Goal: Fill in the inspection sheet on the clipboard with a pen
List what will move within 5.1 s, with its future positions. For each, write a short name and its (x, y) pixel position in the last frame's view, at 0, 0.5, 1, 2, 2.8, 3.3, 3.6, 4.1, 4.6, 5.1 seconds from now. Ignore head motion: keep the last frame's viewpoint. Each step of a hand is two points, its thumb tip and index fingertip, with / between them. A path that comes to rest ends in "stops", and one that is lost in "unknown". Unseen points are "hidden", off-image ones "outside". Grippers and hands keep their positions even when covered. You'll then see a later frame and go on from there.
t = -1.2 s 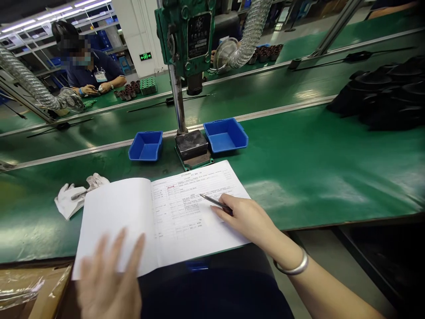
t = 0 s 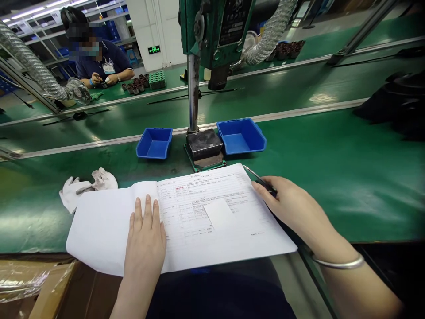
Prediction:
pen with blue cap: (267, 185) (263, 191) (263, 191) (264, 189) (265, 189) (276, 174) (279, 211) (256, 198) (229, 207) (233, 216)
small white paper slip: (219, 214) (219, 214) (219, 214) (219, 214) (219, 214) (222, 215) (218, 218) (212, 219) (203, 217) hidden
left hand: (159, 222)/(156, 202) (160, 222)/(157, 201) (160, 222)/(157, 201) (162, 222)/(158, 201) (168, 230)/(165, 208) (220, 260)/(222, 227) (212, 251)/(218, 224) (206, 258)/(211, 232) (205, 258)/(211, 231) (207, 263)/(212, 234)
right hand: (255, 185)/(259, 184) (243, 183)/(263, 196) (245, 185)/(262, 196) (247, 184)/(266, 194) (245, 184)/(265, 195) (271, 180)/(273, 165) (266, 195)/(254, 190) (232, 190)/(221, 193) (198, 211)/(205, 212) (201, 215)/(209, 220)

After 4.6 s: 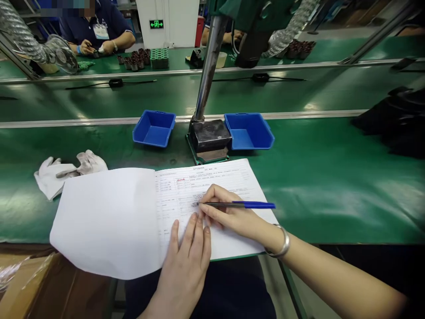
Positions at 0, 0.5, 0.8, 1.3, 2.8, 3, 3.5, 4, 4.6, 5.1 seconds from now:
pen with blue cap: (235, 205) (237, 214) (233, 216) (231, 214) (243, 210) (242, 209) (242, 209) (243, 210) (239, 213) (237, 213)
left hand: (201, 253)/(209, 226) (203, 258)/(210, 229) (205, 260)/(211, 231) (206, 260)/(210, 231) (208, 260)/(209, 231) (208, 262)/(210, 229) (195, 256)/(209, 229) stops
right hand: (200, 206)/(207, 207) (202, 211)/(210, 216) (200, 212)/(207, 214) (200, 210)/(207, 213) (203, 204)/(214, 209) stops

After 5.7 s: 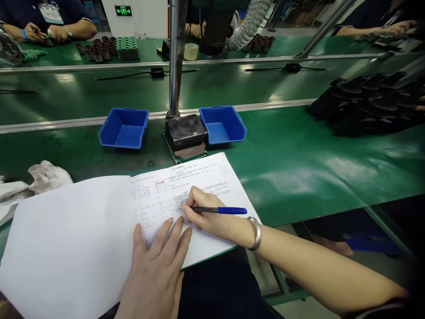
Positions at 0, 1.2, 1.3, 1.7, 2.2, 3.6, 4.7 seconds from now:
pen with blue cap: (213, 210) (224, 207) (220, 210) (218, 211) (216, 214) (216, 212) (218, 212)
left hand: (179, 262)/(191, 232) (178, 261)/(188, 232) (179, 262)/(187, 233) (188, 266)/(186, 232) (182, 262)/(186, 232) (186, 259)/(187, 233) (185, 259)/(188, 238)

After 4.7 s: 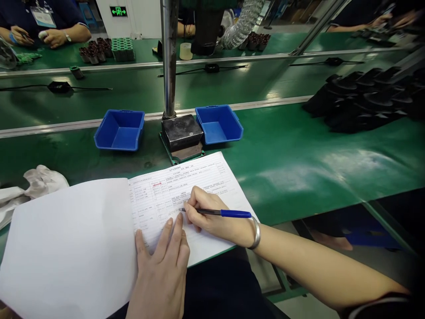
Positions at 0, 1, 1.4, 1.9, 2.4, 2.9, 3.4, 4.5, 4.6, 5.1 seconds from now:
left hand: (184, 260)/(186, 239) (184, 260)/(185, 240) (187, 260)/(188, 228) stops

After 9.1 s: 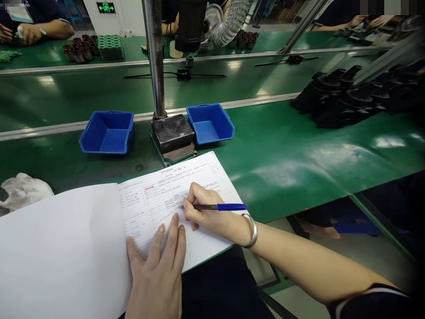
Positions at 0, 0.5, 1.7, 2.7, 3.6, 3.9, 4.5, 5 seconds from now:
pen with blue cap: (213, 206) (212, 206) (218, 204) (227, 215) (230, 231) (231, 231) (228, 230) (224, 230)
left hand: (178, 264)/(185, 229) (178, 264)/(184, 230) (177, 265)/(183, 229) (187, 267)/(186, 234) (184, 266)/(186, 233) stops
right hand: (185, 204)/(191, 207) (186, 204)/(192, 207) (187, 202)/(195, 205) (193, 216)/(203, 218) (196, 225)/(205, 229) (197, 225)/(205, 228) (197, 224)/(204, 227) (193, 226)/(200, 227)

